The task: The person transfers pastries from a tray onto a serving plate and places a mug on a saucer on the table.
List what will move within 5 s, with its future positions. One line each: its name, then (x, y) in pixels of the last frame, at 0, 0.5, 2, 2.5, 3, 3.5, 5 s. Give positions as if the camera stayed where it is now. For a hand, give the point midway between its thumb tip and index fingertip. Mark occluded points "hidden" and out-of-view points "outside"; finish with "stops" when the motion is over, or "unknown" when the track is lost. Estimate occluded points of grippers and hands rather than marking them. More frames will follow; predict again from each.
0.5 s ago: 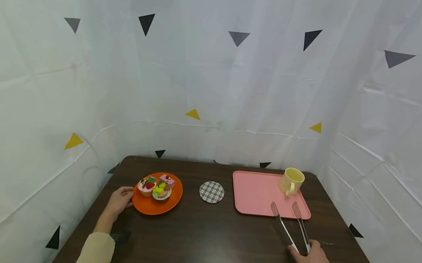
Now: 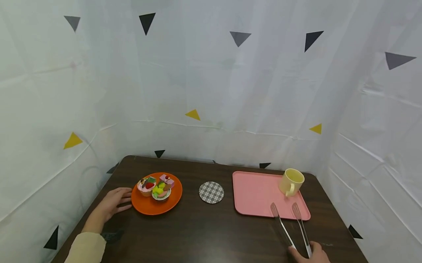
left hand: (135, 185) (131, 173) (199, 174) (203, 180) stops

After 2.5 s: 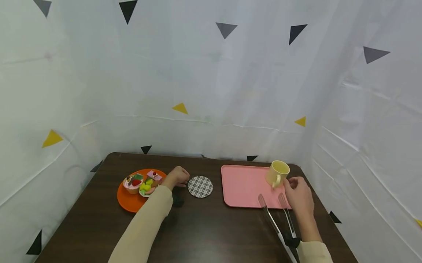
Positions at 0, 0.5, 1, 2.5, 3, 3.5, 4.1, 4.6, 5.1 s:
yellow mug: (278, 173) (278, 173) (278, 173) (277, 173) (278, 173) (278, 173) (277, 171) (274, 171) (268, 168)
right hand: (286, 178) (283, 178) (280, 179) (277, 178) (275, 179) (277, 178) (280, 172) (279, 172) (274, 169)

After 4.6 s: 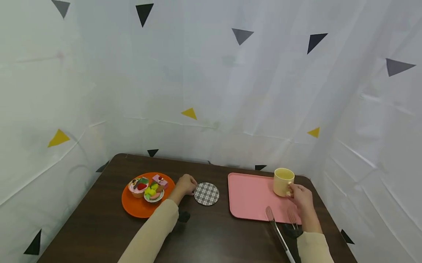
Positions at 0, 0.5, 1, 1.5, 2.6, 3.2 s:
yellow mug: (284, 182) (278, 178) (265, 173) (247, 171) (217, 178) hidden
right hand: (288, 183) (284, 180) (273, 175) (257, 173) (227, 180) unknown

